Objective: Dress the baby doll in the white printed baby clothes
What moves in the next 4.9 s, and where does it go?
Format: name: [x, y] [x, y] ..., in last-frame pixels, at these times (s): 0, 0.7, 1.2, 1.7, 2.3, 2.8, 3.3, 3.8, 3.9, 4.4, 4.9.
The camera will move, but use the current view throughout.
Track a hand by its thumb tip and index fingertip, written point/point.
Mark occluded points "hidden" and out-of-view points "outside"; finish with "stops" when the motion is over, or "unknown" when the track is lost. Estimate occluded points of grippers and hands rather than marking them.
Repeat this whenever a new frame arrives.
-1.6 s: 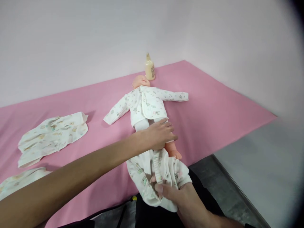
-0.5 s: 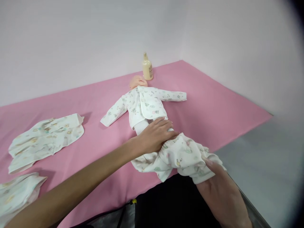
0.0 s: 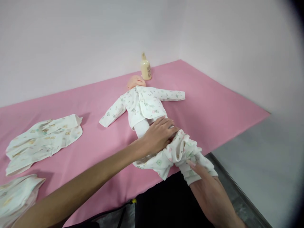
white printed baby pants: [175, 156] [177, 154] [174, 153] [167, 147] [164, 146] [159, 145] [159, 144] [156, 141] stops
left hand: [169, 135]/[178, 132] [190, 156]/[182, 133] [174, 148]/[178, 134] [161, 133]/[167, 123] [158, 133]/[164, 122] [133, 151]/[133, 141] [129, 135]/[130, 134] [130, 135]/[129, 137] [131, 137]/[130, 138] [123, 126]/[117, 114] [126, 120]/[125, 117]

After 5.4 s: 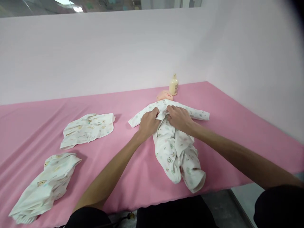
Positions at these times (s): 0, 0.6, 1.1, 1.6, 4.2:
left hand: [158, 117]/[157, 118] [156, 114]/[155, 117] [153, 126]/[150, 123] [146, 120]/[146, 125] [147, 133]/[146, 135]
right hand: [171, 115]/[169, 114] [160, 118]/[162, 125] [155, 135]/[158, 130] [156, 129]/[156, 129] [168, 114]/[167, 114]

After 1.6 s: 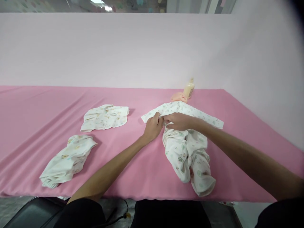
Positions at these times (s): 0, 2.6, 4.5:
white printed baby pants: [188, 156] [185, 152] [183, 153]
left hand: [161, 117]/[160, 122] [159, 130]/[158, 132] [201, 125]/[201, 125]
right hand: [169, 127]/[169, 127] [181, 115]/[180, 115] [198, 136]/[202, 139]

